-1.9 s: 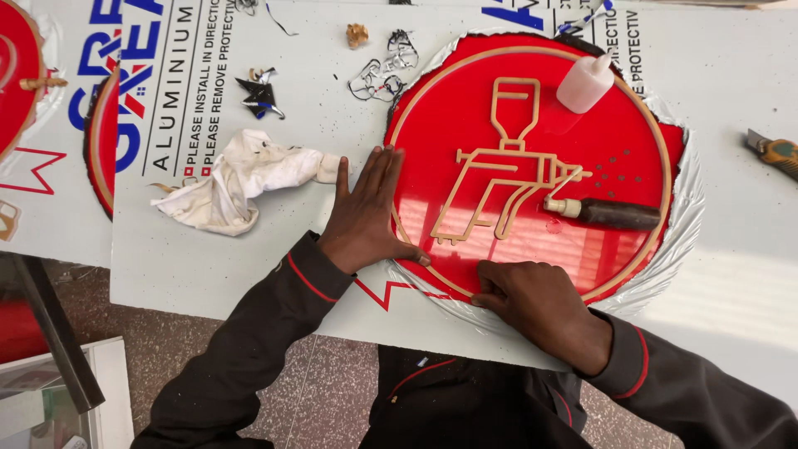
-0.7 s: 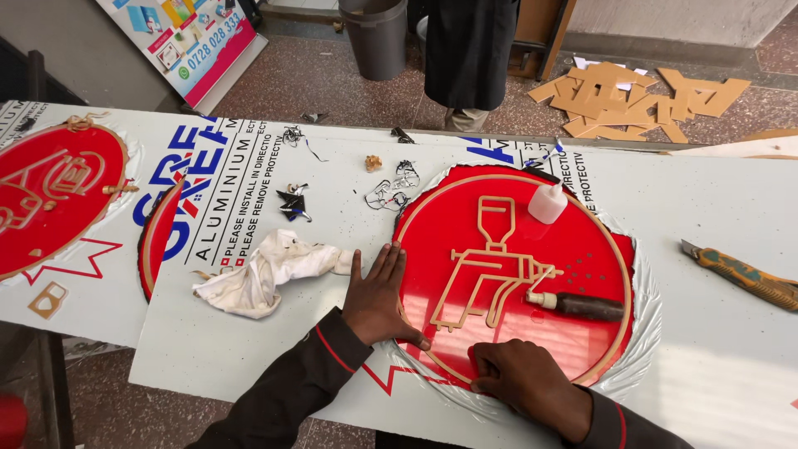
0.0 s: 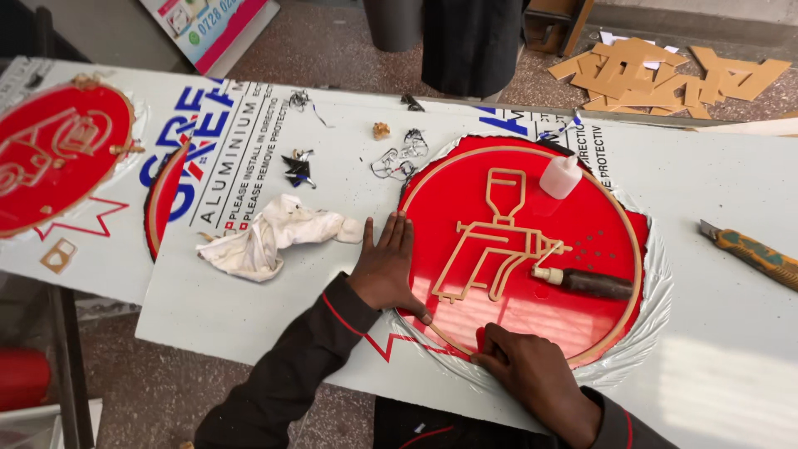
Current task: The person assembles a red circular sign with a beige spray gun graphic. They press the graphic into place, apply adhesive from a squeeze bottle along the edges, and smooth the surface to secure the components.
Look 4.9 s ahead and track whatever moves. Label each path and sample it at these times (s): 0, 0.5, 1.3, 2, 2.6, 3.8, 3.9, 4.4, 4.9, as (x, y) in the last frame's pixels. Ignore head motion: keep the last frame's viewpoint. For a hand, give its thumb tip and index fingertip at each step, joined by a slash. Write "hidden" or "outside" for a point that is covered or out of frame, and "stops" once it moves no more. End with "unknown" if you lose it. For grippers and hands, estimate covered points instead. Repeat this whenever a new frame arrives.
left hand: (429, 325)/(410, 222) (429, 324)/(411, 217) (430, 327)/(412, 223) (430, 320)/(404, 214) (418, 296)/(404, 194) (407, 294)/(410, 197) (407, 293)/(410, 194) (414, 315)/(414, 220) (425, 318)/(414, 210)
right hand: (472, 360)/(491, 356) (481, 356)/(491, 356) (485, 373)/(480, 368) (483, 361)/(480, 360) (459, 357)/(461, 351) (456, 357)/(460, 354) (453, 357)/(455, 353) (451, 352)/(453, 347) (446, 352)/(455, 351)

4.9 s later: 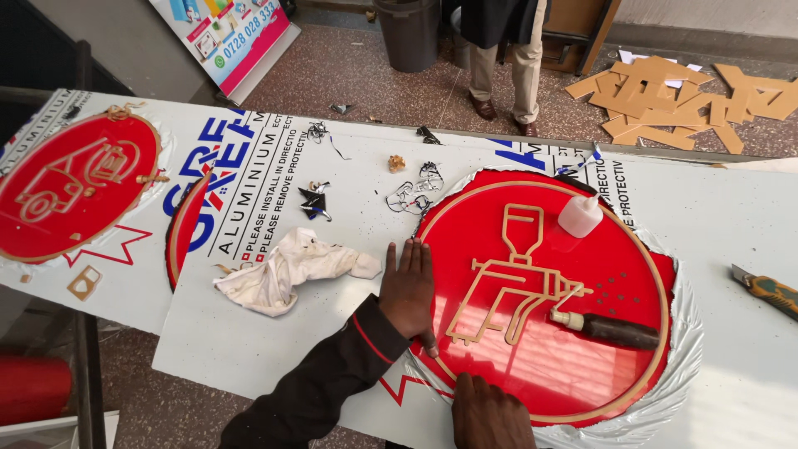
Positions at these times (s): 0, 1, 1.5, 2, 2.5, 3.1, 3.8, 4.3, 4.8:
left hand: (436, 359)/(427, 246) (427, 345)/(429, 233) (428, 346)/(423, 245) (447, 379)/(420, 266) (447, 377)/(424, 262) (448, 378)/(424, 264) (465, 390)/(417, 292) (494, 405)/(425, 315) (492, 409)/(428, 315)
right hand: (458, 396)/(468, 395) (455, 394)/(462, 397) (477, 407)/(480, 410) (474, 416)/(476, 420) (504, 416)/(519, 420) (504, 415)/(522, 425) (507, 418)/(520, 421) (509, 417)/(527, 420) (533, 417)/(543, 420)

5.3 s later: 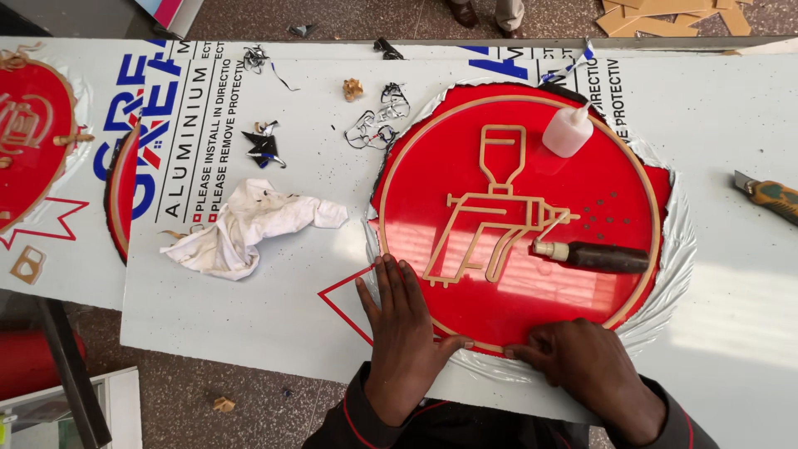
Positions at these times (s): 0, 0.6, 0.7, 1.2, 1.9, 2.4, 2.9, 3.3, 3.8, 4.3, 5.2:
left hand: (475, 342)/(404, 262) (486, 345)/(411, 269) (489, 344)/(413, 268) (485, 340)/(416, 265) (422, 308)/(386, 235) (425, 312)/(382, 227) (423, 311)/(382, 229) (414, 293)/(381, 223) (382, 193)/(375, 192) (386, 182)/(383, 186) (426, 127)/(424, 115)
right hand: (508, 350)/(551, 362) (511, 351)/(531, 349) (502, 348)/(531, 350) (512, 339)/(516, 342) (512, 339)/(517, 344) (509, 346)/(521, 350) (452, 328)/(469, 332) (463, 321)/(466, 332) (472, 331)/(475, 341) (453, 336)/(473, 335) (473, 341)/(468, 334)

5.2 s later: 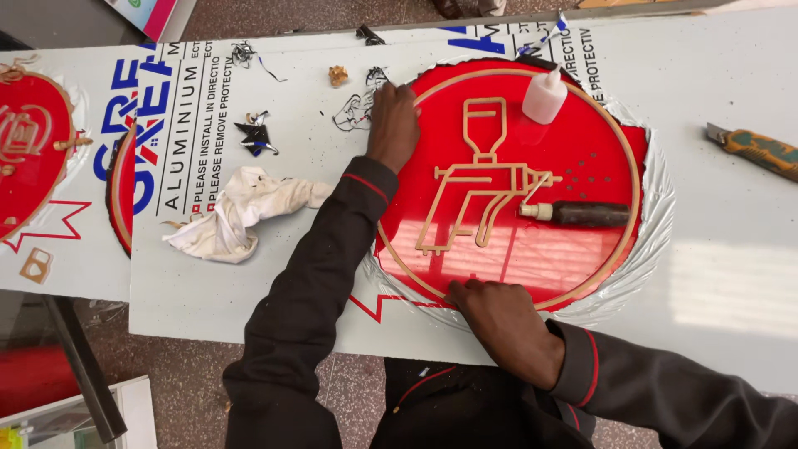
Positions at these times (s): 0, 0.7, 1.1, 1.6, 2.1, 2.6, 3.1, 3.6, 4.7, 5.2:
dark brown spray bottle with cream nozzle: (577, 213) (577, 213) (577, 213) (577, 213) (577, 213) (577, 213) (577, 213) (577, 213) (634, 134) (650, 128)
left hand: (412, 111)/(410, 99) (447, 93)/(458, 79) (435, 102)/(440, 80) (461, 320)/(456, 299) (486, 316)/(473, 312) (530, 317)/(517, 311) (539, 310)/(523, 312) (567, 294)/(555, 298) (617, 257)/(626, 238) (629, 241)/(645, 207)
right hand: (469, 308)/(463, 302) (453, 306)/(466, 297) (451, 313)/(468, 306) (491, 317)/(503, 319) (518, 316)/(525, 306) (581, 298)/(564, 282) (615, 273)/(603, 243) (638, 242)/(627, 211) (648, 153)/(640, 142) (665, 144)/(652, 138)

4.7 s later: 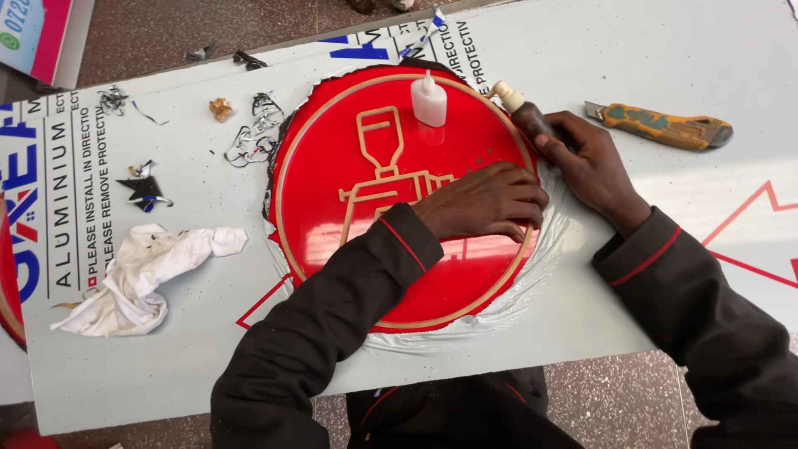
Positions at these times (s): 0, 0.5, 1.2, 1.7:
dark brown spray bottle with cream nozzle: (527, 118) (541, 110) stops
left hand: (530, 246)/(537, 223) (541, 226)/(550, 188) (536, 181)/(537, 148) (540, 174)/(529, 135)
right hand: (541, 137)/(532, 127) (553, 126)/(542, 121) (555, 123)/(542, 120) (553, 133)/(549, 115)

